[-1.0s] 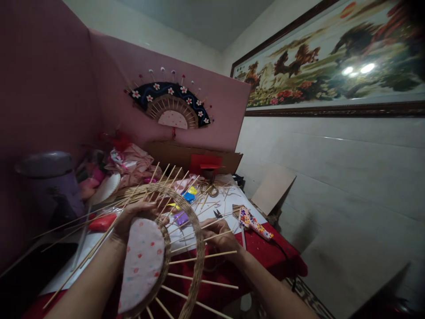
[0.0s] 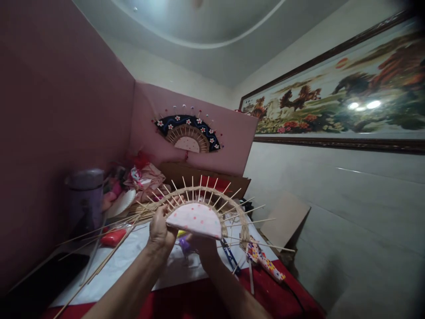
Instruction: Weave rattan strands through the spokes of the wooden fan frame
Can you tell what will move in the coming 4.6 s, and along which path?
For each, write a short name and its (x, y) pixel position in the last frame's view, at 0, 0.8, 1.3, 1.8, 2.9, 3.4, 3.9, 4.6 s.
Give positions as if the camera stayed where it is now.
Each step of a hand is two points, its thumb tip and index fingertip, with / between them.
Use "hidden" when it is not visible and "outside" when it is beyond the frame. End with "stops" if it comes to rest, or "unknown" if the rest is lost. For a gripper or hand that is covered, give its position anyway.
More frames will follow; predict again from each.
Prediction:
wooden fan frame with woven bands and pink fabric center: (197, 207) (193, 220) (199, 224) hidden (204, 229) (205, 229) (206, 230) (202, 233)
left hand: (172, 205)/(177, 193) (183, 200)/(183, 192) (182, 212)/(184, 210) (180, 216)/(180, 217) (169, 212)/(171, 212) (170, 211)/(168, 213) (173, 213)/(169, 213) (177, 216)/(171, 218)
right hand: (185, 233)/(185, 220) (206, 213)/(199, 209) (210, 209)/(205, 209) unknown

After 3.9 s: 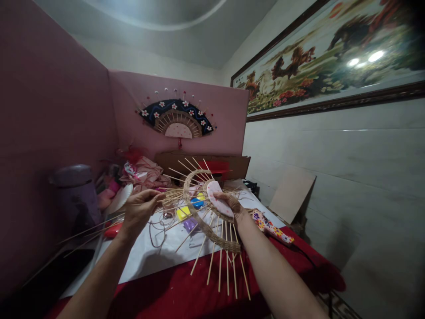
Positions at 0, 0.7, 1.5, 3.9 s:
wooden fan frame with woven bands and pink fabric center: (207, 209) (203, 212) (202, 214) (196, 223)
right hand: (214, 196)/(209, 193) (208, 200)/(203, 199) (207, 201)/(203, 201) (201, 213)/(196, 212)

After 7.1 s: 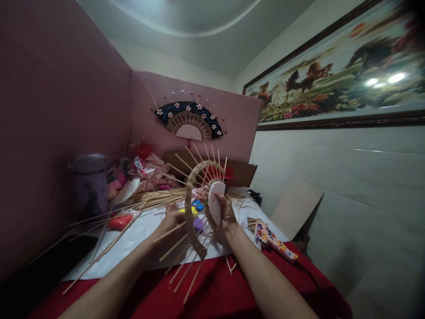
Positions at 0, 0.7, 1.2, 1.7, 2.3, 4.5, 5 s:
wooden fan frame with woven bands and pink fabric center: (205, 206) (228, 185) (214, 177) (199, 178) (180, 182) (168, 180) (167, 180)
right hand: (215, 194)/(209, 193) (246, 193)/(238, 185) (226, 190)/(222, 186) (206, 196)/(198, 197) (192, 207)/(193, 193) unknown

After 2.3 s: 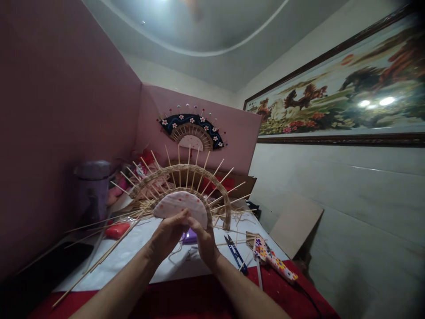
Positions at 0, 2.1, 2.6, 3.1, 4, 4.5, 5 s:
wooden fan frame with woven bands and pink fabric center: (181, 192) (170, 190) (169, 189) (168, 188) (174, 191) stops
left hand: (189, 211)/(193, 216) (176, 201)/(181, 199) (175, 202)/(179, 199) (167, 197)/(179, 193) (175, 202)/(181, 202) (175, 203)/(177, 200) (172, 201)/(174, 199)

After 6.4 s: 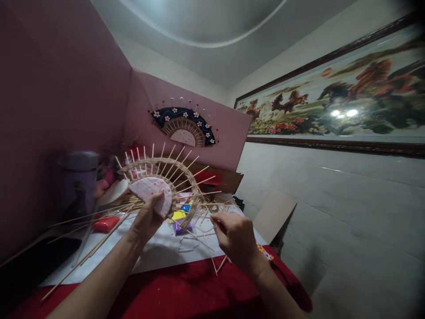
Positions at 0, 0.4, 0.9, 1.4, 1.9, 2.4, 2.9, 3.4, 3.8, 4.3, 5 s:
wooden fan frame with woven bands and pink fabric center: (159, 182) (160, 180) (160, 182) (162, 186) (161, 184) (162, 184) (165, 184) (167, 186) (169, 189) (167, 185) (165, 182)
left hand: (166, 195)/(166, 190) (167, 194)/(169, 191) (164, 192)/(165, 191) (165, 193)/(167, 191) (167, 194)/(169, 192) (169, 194)/(171, 193) (170, 196)/(172, 192) (171, 197)/(173, 194) (174, 199)/(176, 196) (179, 201)/(186, 199) (183, 206)/(190, 199)
right hand: (213, 221)/(209, 225) (209, 229)/(199, 227) (211, 233)/(204, 228) (197, 236)/(189, 234) (189, 240)/(184, 233) (188, 240)/(182, 234) (207, 227)/(204, 230) (200, 230)/(198, 236) (196, 226)/(197, 234) (190, 227)/(196, 235) (189, 226)/(195, 228)

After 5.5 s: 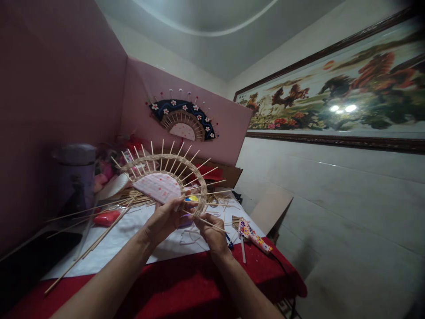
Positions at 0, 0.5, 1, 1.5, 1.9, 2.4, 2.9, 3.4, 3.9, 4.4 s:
left hand: (185, 198)/(191, 192) (185, 199)/(191, 193) (185, 199)/(190, 197) (185, 198)/(190, 198) (186, 199)/(190, 199) (186, 200)/(190, 200) (186, 199)/(189, 198) (183, 197)/(187, 200) (185, 199)/(190, 205) (190, 201)/(195, 200)
right hand: (193, 218)/(198, 222) (194, 217)/(199, 222) (194, 218)/(198, 222) (193, 218)/(198, 222) (194, 218)/(198, 222) (194, 218)/(198, 223) (194, 217)/(198, 223) (196, 217)/(196, 224) (201, 224)/(198, 231) (203, 223)/(200, 216)

